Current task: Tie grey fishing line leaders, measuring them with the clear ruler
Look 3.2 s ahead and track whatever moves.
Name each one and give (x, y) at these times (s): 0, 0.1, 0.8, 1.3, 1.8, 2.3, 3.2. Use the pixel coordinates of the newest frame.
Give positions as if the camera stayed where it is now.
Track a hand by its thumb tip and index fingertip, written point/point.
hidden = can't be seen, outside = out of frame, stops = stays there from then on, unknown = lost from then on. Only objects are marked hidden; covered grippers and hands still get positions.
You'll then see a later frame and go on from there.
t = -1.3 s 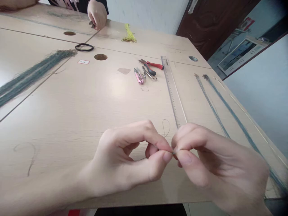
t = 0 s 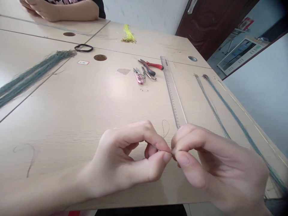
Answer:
right hand: (173, 153)/(179, 167) (173, 153)/(179, 167) (174, 153)/(178, 168) (174, 154)/(179, 160) (177, 151)/(183, 173) stops

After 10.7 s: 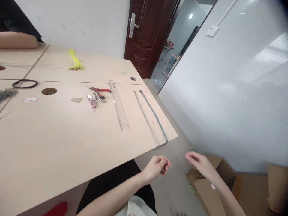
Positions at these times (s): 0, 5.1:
left hand: (169, 157)/(171, 165) outside

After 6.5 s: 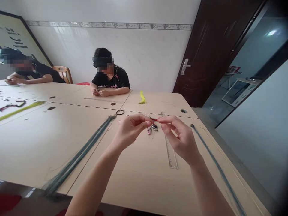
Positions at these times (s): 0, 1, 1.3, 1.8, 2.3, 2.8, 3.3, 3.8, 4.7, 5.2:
clear plastic ruler: (170, 144) (170, 144) (170, 144) (170, 144) (170, 144) (170, 144) (170, 144) (171, 141) (172, 137) (150, 110)
grey fishing line leader: (153, 122) (155, 129) (154, 130) (157, 126) (161, 125) (160, 124) (160, 125) (138, 119) (151, 125) (155, 117)
left hand: (153, 122)/(152, 126) (151, 125)/(153, 130) (151, 126)/(152, 131) (156, 121)/(158, 124) (159, 126)/(162, 130) (157, 126)/(159, 130) (157, 124)/(158, 130) (137, 114)/(140, 117) (150, 121)/(152, 126) (157, 116)/(157, 123)
right hand: (164, 127)/(158, 125) (157, 130)/(155, 132) (156, 132)/(153, 133) (159, 128)/(157, 132) (162, 125)/(161, 126) (161, 126)/(160, 126) (164, 127)/(162, 125) unknown

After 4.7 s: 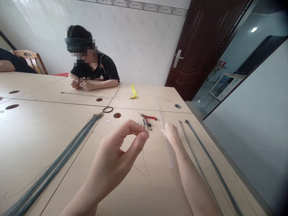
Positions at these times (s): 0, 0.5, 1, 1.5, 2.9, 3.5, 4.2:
clear plastic ruler: (166, 136) (143, 108) (136, 115) (234, 137) (219, 165) stops
grey fishing line leader: (146, 137) (151, 121) (131, 112) (144, 126) (161, 150) stops
left hand: (144, 132)/(147, 138) (153, 121)/(154, 129) (131, 111)/(138, 115) (145, 126)/(149, 133) (159, 151)/(165, 162) (157, 157)/(164, 164) (157, 155)/(162, 162)
right hand: (160, 129)/(163, 129) (146, 136)/(149, 135) (141, 155)/(149, 164) (233, 129)/(250, 108) (211, 166)/(215, 162) (209, 169)/(215, 166) (207, 165)/(218, 161)

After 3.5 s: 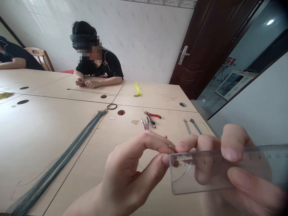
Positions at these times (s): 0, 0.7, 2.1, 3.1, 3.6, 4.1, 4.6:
grey fishing line leader: (171, 151) (170, 150) (169, 151) (166, 147) (166, 152) (167, 151) (165, 143)
left hand: (167, 156)/(175, 164) (166, 154)/(173, 163) (165, 157)/(173, 167) (163, 148)/(169, 158) (159, 146)/(167, 160) (159, 147)/(167, 159) (159, 144)/(165, 152)
right hand: (228, 173)/(236, 170) (228, 169)/(240, 165) (234, 174)/(242, 171) (247, 145)/(227, 154) (164, 128)/(166, 133) (162, 134)/(164, 137) (165, 130)/(167, 132)

